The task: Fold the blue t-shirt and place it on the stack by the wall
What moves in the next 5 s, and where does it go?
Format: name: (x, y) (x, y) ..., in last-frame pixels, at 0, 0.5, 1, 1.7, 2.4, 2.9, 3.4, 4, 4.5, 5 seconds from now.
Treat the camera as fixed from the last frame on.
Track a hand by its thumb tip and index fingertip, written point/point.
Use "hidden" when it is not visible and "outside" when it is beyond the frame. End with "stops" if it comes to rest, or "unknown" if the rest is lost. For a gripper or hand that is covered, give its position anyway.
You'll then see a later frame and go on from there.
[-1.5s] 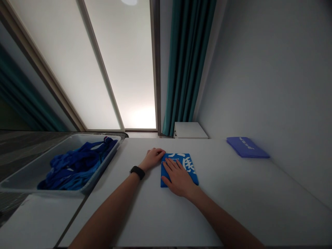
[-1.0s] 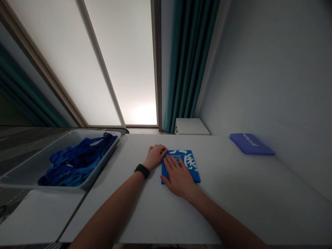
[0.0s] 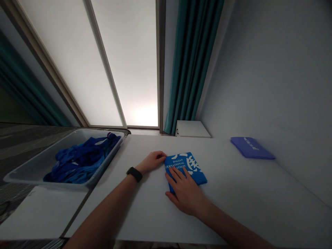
left hand: (166, 158)/(167, 159) (161, 164)/(161, 166) (160, 178)/(166, 175) (161, 180)/(167, 173) (160, 178)/(167, 174) (159, 179)/(166, 173) (158, 179)/(169, 173) (162, 170)/(168, 164) (168, 173)/(172, 163) (182, 185)/(179, 165)
right hand: (166, 191)/(165, 175) (170, 165)/(161, 166) (167, 168)/(164, 169) (166, 166)/(165, 168) (166, 167)/(164, 167) (167, 165)/(164, 163) (183, 198)/(173, 184) (186, 204)/(174, 186) (178, 205)/(171, 181) (188, 170)/(182, 159)

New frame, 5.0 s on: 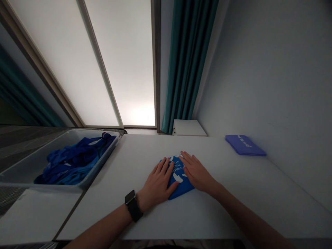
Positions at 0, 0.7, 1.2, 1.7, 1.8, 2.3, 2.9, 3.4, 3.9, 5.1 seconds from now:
folded blue t-shirt with white marathon print: (177, 176) (180, 175) (180, 175) (179, 173) (180, 173) (180, 173) (180, 173) (180, 173) (179, 172) (186, 167)
left hand: (177, 184)/(175, 163) (165, 165)/(167, 156) (165, 205)/(176, 174) (162, 191)/(167, 183) (162, 191)/(165, 186) (162, 188)/(160, 191) (172, 174)/(176, 161) (170, 176)/(173, 162) (169, 176)/(173, 161) (178, 152)/(177, 155)
right hand: (184, 168)/(177, 158) (189, 159)/(185, 154) (188, 160)/(183, 159) (191, 160)/(187, 157) (191, 160)/(187, 157) (193, 160)/(189, 156) (199, 157)/(195, 153) (201, 157)/(197, 152) (192, 164)/(189, 160) (192, 155)/(190, 153)

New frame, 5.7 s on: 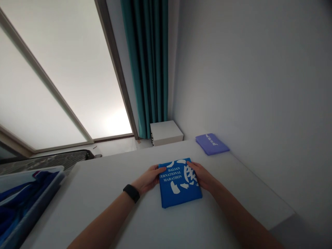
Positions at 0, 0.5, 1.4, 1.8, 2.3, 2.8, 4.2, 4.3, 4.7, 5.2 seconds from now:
folded blue t-shirt with white marathon print: (179, 183) (191, 179) (210, 147) (209, 148) (210, 141) stops
left hand: (168, 168)/(169, 167) (178, 163)/(181, 164) (200, 137)/(202, 138) (198, 139)/(200, 140) (200, 134)/(202, 135) (200, 134)/(202, 135) (202, 137)/(203, 132) (205, 143)/(209, 137) (206, 146)/(211, 142) (198, 135)/(195, 135)
right hand: (185, 163)/(183, 165) (196, 158)/(195, 161) (213, 134)/(213, 136) (224, 147)/(222, 144) (226, 144)/(225, 142) (228, 145)/(224, 142) (229, 149)/(229, 144) (228, 149)/(229, 144) (228, 146)/(228, 141) (228, 147)/(226, 142)

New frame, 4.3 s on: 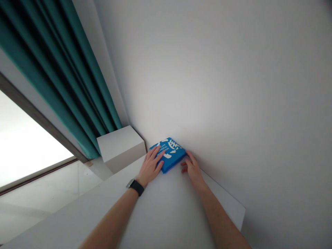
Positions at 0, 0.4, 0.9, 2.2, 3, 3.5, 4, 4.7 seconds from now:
left hand: (161, 160)/(164, 151) (163, 164)/(167, 157) (153, 149)/(151, 149) (164, 148)/(164, 140) (174, 150)/(170, 142) (170, 160)/(165, 147) (171, 170)/(164, 151) (154, 157)/(153, 149)
right hand: (185, 159)/(185, 151) (184, 158)/(183, 151) (184, 158)/(182, 152) (189, 160)/(186, 152) (187, 161)/(184, 152) (173, 162)/(173, 152) (173, 162)/(176, 152) (173, 167)/(171, 156)

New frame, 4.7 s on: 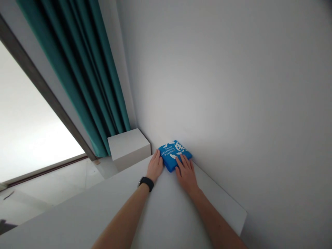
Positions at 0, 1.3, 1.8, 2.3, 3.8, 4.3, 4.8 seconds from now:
left hand: (161, 156)/(160, 149) (158, 174)/(161, 168) (131, 197)/(136, 195) outside outside unknown
right hand: (178, 167)/(176, 157) (175, 183)/(168, 174) (147, 197)/(138, 185) (97, 242)/(91, 221) outside unknown

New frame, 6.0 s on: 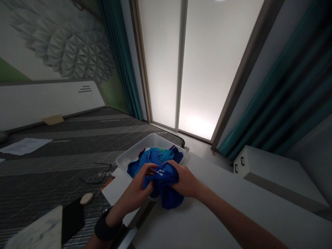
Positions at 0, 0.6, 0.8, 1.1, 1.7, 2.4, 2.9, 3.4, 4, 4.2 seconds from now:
dark blue and light blue t-shirt: (165, 183) (193, 207) (201, 214) (211, 218) (241, 238) (251, 246) (252, 233) (254, 238) (259, 239) (255, 238)
left hand: (155, 181)/(158, 168) (184, 203)/(187, 209) (199, 213)/(199, 216) (195, 208)/(205, 204) (220, 206)/(232, 201) (233, 215)/(233, 217) (219, 194)/(218, 191) outside (218, 194)/(218, 184) (228, 206)/(230, 189)
right hand: (167, 181)/(163, 165) (187, 196)/(182, 191) (202, 205)/(193, 191) (216, 211)/(212, 200) (254, 237)/(246, 224) outside/(259, 226) outside/(306, 241) outside/(300, 236) outside outside/(307, 241)

